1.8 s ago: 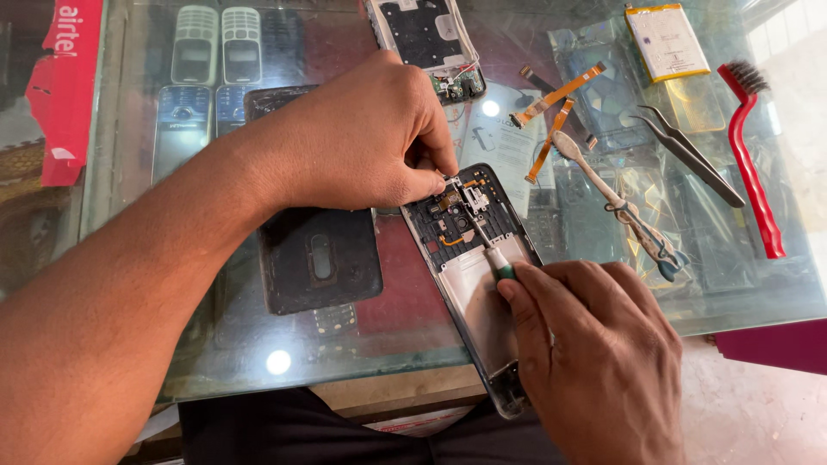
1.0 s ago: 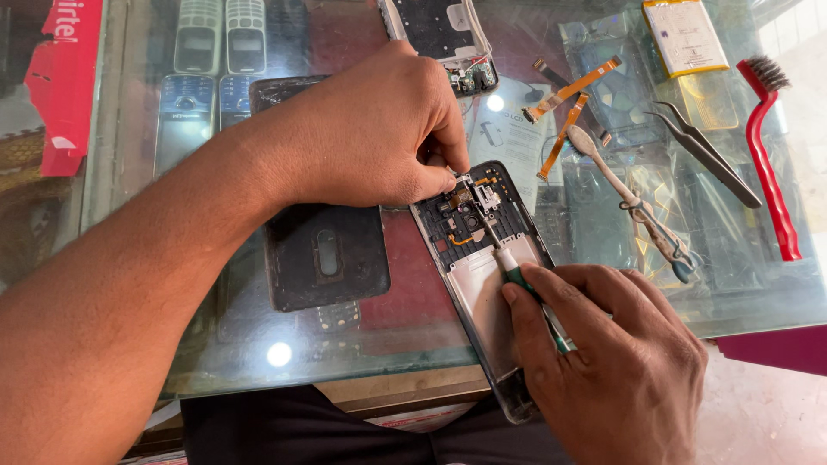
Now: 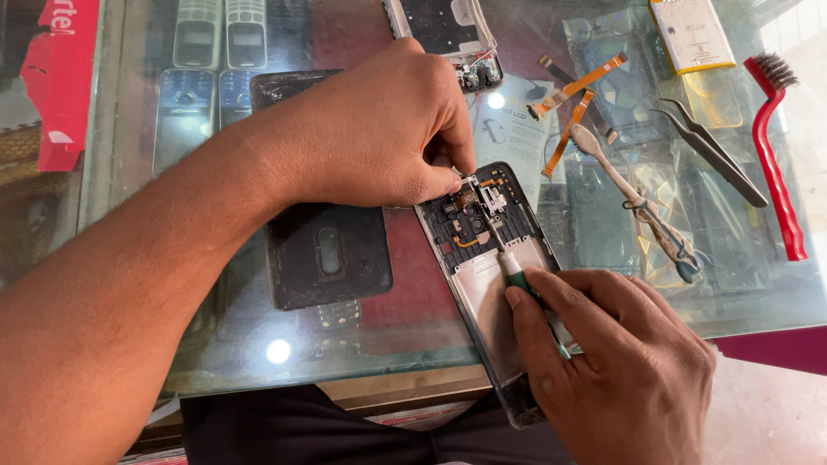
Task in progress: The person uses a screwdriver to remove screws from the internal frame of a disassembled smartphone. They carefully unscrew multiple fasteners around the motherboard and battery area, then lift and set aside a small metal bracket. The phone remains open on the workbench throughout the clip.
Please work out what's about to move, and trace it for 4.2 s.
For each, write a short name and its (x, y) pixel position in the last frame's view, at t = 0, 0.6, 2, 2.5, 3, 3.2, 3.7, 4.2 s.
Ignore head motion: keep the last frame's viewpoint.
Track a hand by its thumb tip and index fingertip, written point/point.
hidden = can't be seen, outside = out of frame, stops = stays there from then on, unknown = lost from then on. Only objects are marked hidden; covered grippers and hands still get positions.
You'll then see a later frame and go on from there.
green-handled precision screwdriver: (519, 282) (517, 282) (519, 281) (519, 277) (664, 215) (652, 98) (648, 68) (594, 60)
black smartphone frame with silver battery bay: (501, 292) (501, 292) (502, 289) (498, 282) (503, 285) (502, 288) (495, 277) (498, 273)
left hand: (446, 177)/(468, 167) (448, 178)/(466, 170) (446, 176)/(468, 169) (447, 175)/(468, 163) (439, 171)/(460, 161) (439, 172)/(463, 162) (440, 167)/(467, 162) (425, 170)/(466, 164)
right hand: (524, 295)/(537, 274) (523, 293)/(537, 274) (520, 293)/(534, 268) (518, 287)/(532, 262) (662, 230)/(676, 198) (665, 115)/(679, 93) (648, 74)/(662, 53) (592, 101)/(597, 31)

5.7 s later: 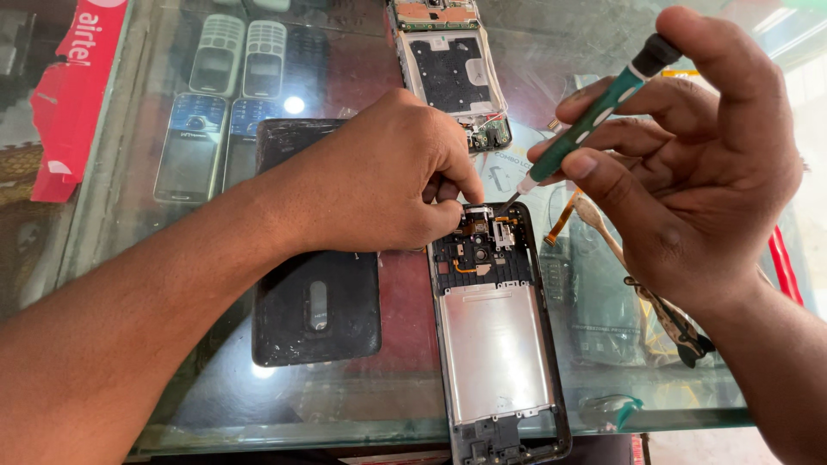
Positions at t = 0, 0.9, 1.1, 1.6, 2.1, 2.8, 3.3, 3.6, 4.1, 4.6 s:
green-handled precision screwdriver: (584, 124) (592, 148) (583, 157) (583, 168) (583, 169) (593, 151) (590, 155) (595, 154) (582, 156) (587, 151)
left hand: (447, 205)/(478, 201) (457, 204)/(472, 201) (460, 199)/(481, 200) (466, 202)/(485, 193) (464, 200)/(487, 198) (460, 203)/(477, 201) (456, 204)/(465, 206) (458, 206)/(464, 209) (454, 202)/(461, 212) (457, 203)/(467, 210)
right hand: (587, 156)/(683, 26) (583, 176)/(665, 59) (584, 192)/(658, 86) (587, 195)/(640, 124) (578, 193)/(656, 101) (575, 186)/(663, 65) (560, 205)/(662, 71) (561, 192)/(670, 51) (571, 202)/(646, 74) (555, 202)/(654, 58)

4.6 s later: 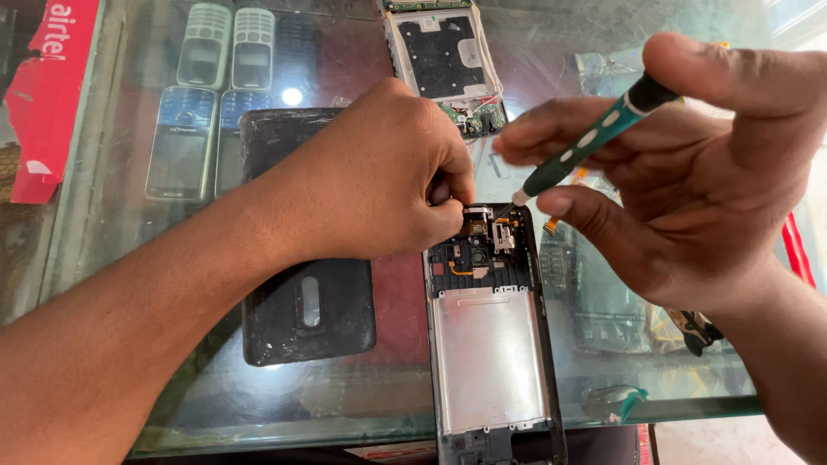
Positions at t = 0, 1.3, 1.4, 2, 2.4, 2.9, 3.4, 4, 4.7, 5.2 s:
green-handled precision screwdriver: (581, 147) (587, 152) (586, 138) (571, 146) (570, 144) (580, 141) (582, 143) (585, 145) (648, 105) (637, 104)
right hand: (549, 200)/(655, 44) (545, 201)/(662, 33) (558, 187)/(664, 11) (553, 195)/(650, 26) (564, 181)/(659, 17) (560, 198)/(659, 21) (558, 209)/(647, 15) (564, 195)/(671, 32) (625, 126)/outside (619, 122)/(689, 12)

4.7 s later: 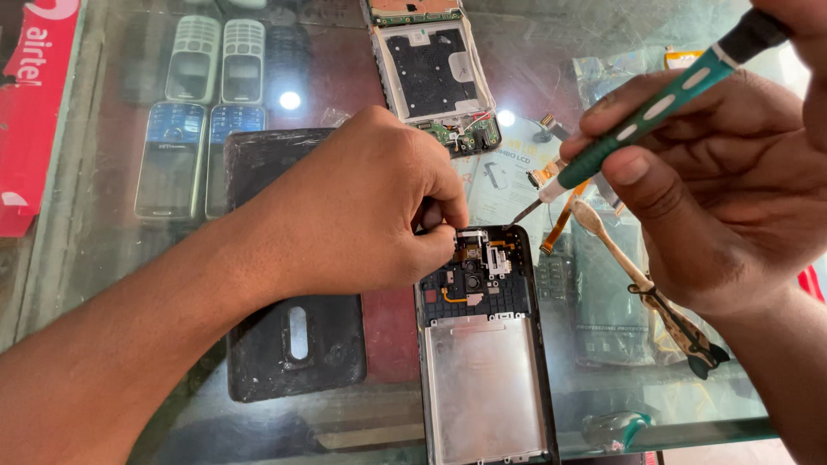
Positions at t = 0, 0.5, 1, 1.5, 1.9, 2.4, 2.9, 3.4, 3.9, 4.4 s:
green-handled precision screwdriver: (640, 124) (628, 125) (633, 113) (598, 117) (578, 126) (566, 133) (557, 135) (540, 149) (542, 151) (564, 133)
left hand: (437, 229)/(448, 228) (438, 227)/(448, 222) (494, 253)/(497, 233) (469, 248)/(461, 239) (465, 250)/(459, 245) (461, 249)/(445, 249) stops
right hand: (616, 146)/outside (610, 145)/(680, 31) (635, 137)/(623, 111) (601, 128)/(663, 17) (575, 138)/(637, 10) (562, 149)/(612, 35) (546, 147)/(586, 38) (541, 143)/(553, 69) (556, 143)/(559, 73) (576, 128)/(593, 19)

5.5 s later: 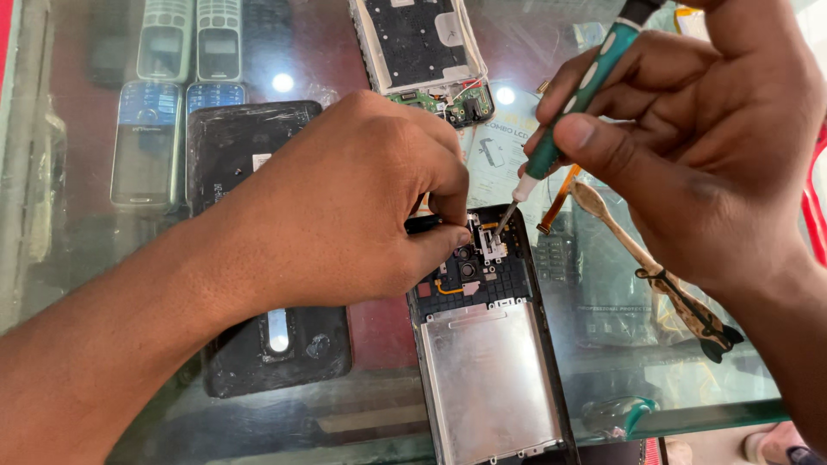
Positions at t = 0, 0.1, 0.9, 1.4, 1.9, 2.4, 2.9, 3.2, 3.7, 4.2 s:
green-handled precision screwdriver: (571, 111) (576, 117) (543, 133) (554, 118) (562, 112) (586, 215) (559, 229) (551, 232) (541, 229) (529, 227)
black smartphone frame with silver battery bay: (485, 355) (487, 356) (479, 361) (474, 362) (482, 360) (487, 362) (487, 365) (489, 362) (491, 360) (508, 351)
right hand: (573, 124)/outside (569, 132)/outside (556, 119)/(569, 40) (554, 119)/(587, 8) (575, 102)/(596, 11) (539, 262)/(513, 206) (518, 267)/(501, 234) (522, 267)/(499, 235) (507, 276)/(498, 229) (507, 272)/(491, 216)

